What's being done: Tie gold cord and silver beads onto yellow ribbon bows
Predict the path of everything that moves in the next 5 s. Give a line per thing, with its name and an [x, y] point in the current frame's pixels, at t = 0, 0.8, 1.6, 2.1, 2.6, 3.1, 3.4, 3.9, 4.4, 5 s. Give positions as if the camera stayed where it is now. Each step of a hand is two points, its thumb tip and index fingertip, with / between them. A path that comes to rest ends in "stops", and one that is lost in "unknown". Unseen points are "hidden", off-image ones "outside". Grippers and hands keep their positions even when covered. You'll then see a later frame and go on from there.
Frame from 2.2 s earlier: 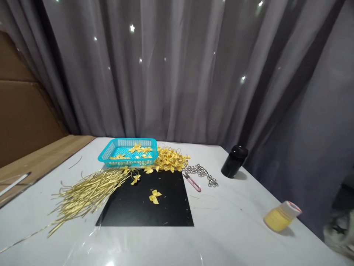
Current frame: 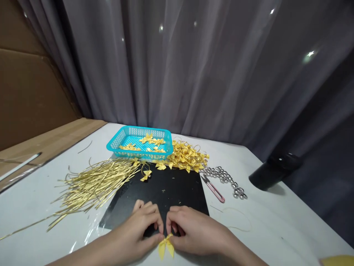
yellow ribbon bow: [166, 245] [165, 248] [162, 247] [159, 263] [157, 264] [158, 232] [157, 232] [155, 216] [156, 215] [157, 211]
left hand: [162, 235]/[161, 237] [162, 234]/[158, 240] [156, 247]/[153, 244] [158, 260]/[148, 257] [151, 261]/[147, 255] [159, 248]/[159, 226] [161, 246]/[159, 224] [160, 209]/[157, 206] [156, 213]/[157, 217] [152, 214]/[154, 220]
right hand: [172, 241]/[174, 237] [174, 260]/[174, 243] [168, 246]/[170, 241] [171, 259]/[165, 252] [168, 261]/[167, 257] [167, 234]/[165, 230] [168, 232]/[166, 229] [166, 207]/[168, 208] [221, 208]/[216, 209] [220, 207]/[216, 206]

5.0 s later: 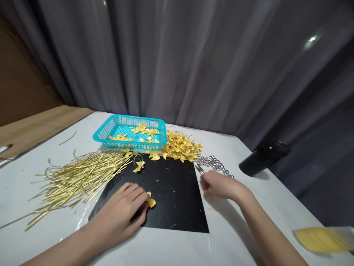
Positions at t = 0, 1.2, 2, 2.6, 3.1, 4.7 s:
yellow ribbon bow: [150, 201] [153, 214] [154, 209] [152, 218] [148, 205] [151, 205]
thin gold cord with needle: hidden [213, 177] [178, 184] [187, 198] [185, 205] hidden
left hand: [145, 205]/[147, 210] [153, 212]/[157, 208] [153, 211]/[155, 197] [132, 237]/[150, 241] [151, 213]/[153, 208] [150, 202]/[148, 197]
right hand: [212, 194]/[209, 193] [223, 146]/[224, 138] [180, 181]/[183, 181] [193, 214]/[199, 207] [192, 223]/[196, 216] [223, 157]/[226, 153]

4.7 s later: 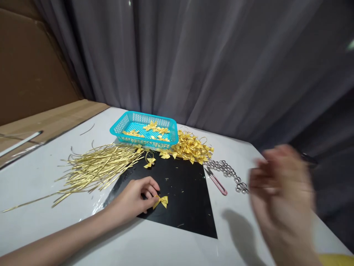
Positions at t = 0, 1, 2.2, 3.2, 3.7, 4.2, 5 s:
yellow ribbon bow: [161, 201] [157, 201] [159, 202] [165, 199] [156, 176] [160, 182] [168, 214]
thin gold cord with needle: hidden [200, 206] [201, 217] [181, 201] [171, 193] [177, 214] [183, 195]
left hand: [160, 198]/[158, 194] [156, 200]/[157, 192] [155, 201]/[154, 198] [154, 210]/[155, 217] [148, 182]/[143, 193] [149, 189]/[145, 201] [153, 215]/[152, 231]
right hand: [243, 163]/[246, 159] [162, 199]/[160, 201] [158, 221]/[152, 217] [163, 206]/[167, 213] [176, 198]/[184, 211] [191, 212]/[184, 208] [211, 158]/[210, 160]

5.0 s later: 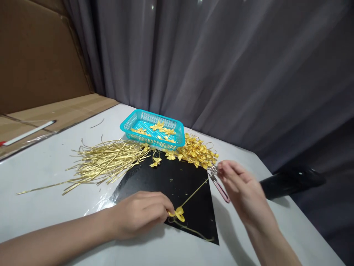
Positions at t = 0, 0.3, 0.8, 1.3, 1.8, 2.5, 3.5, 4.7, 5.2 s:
yellow ribbon bow: [176, 214] [178, 219] [178, 224] [177, 219] [170, 202] [171, 213] [173, 218] [177, 219] [176, 220]
thin gold cord with needle: [191, 197] [205, 196] [216, 197] [204, 199] [181, 191] [173, 194] [175, 193] [191, 199] [195, 195]
left hand: [161, 213]/[161, 228] [162, 215]/[160, 232] [158, 216]/[159, 232] [171, 213]/[158, 211] [170, 197]/[157, 194] [172, 210]/[160, 201] [175, 212]/[163, 204] [174, 212]/[158, 206] [174, 212]/[156, 208]
right hand: [222, 163]/[220, 165] [268, 154]/[268, 155] [289, 152]/[296, 154] [247, 154]/[249, 155] [186, 197]/[181, 182] [177, 201]/[177, 209] [185, 211]/[178, 209] [201, 194]/[201, 200] [206, 182]/[206, 189]

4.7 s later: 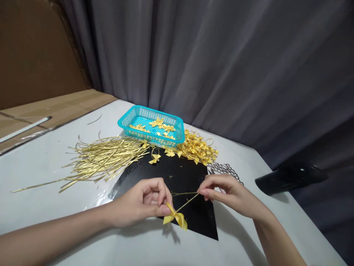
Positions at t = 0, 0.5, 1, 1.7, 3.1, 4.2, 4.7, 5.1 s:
yellow ribbon bow: [175, 216] [175, 218] [176, 214] [171, 201] [168, 202] [169, 204] [170, 204] [171, 210]
thin gold cord with needle: [191, 196] [194, 192] [195, 190] [186, 196] [198, 187] [199, 186] [198, 185] [195, 184]
left hand: [173, 209]/[156, 203] [173, 210]/[155, 205] [173, 210]/[152, 205] [171, 197]/[155, 194] [167, 204]/[157, 202] [167, 202]/[156, 203] [167, 203]/[156, 201] [170, 207]/[169, 204]
right hand: [201, 191]/[201, 197] [206, 179]/[205, 185] [208, 175]/[208, 181] [186, 193]/[178, 193] [175, 205]/[171, 208] [180, 208]/[175, 211] [180, 209]/[177, 212] [180, 207]/[179, 212]

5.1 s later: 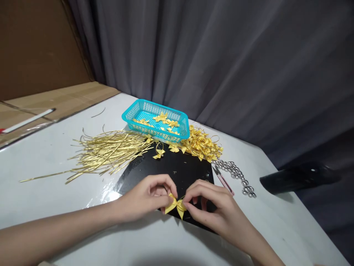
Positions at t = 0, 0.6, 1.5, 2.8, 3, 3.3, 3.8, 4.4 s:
yellow ribbon bow: [176, 205] [177, 209] [190, 190] [199, 184] stops
thin gold cord with needle: [202, 181] [204, 183] [183, 193] [180, 185] stops
left hand: [175, 202]/[174, 200] [174, 201]/[179, 202] [181, 197]/[174, 202] [170, 187]/[168, 190] [176, 188]/[174, 192] [177, 187]/[174, 190] [172, 183]/[172, 191] [173, 183]/[170, 190]
right hand: [186, 203]/[185, 208] [187, 204]/[184, 208] [204, 185]/[202, 189] [214, 179]/[211, 180] [213, 181]/[210, 181] [212, 181]/[209, 181] [212, 182]/[210, 182] [214, 184]/[210, 184]

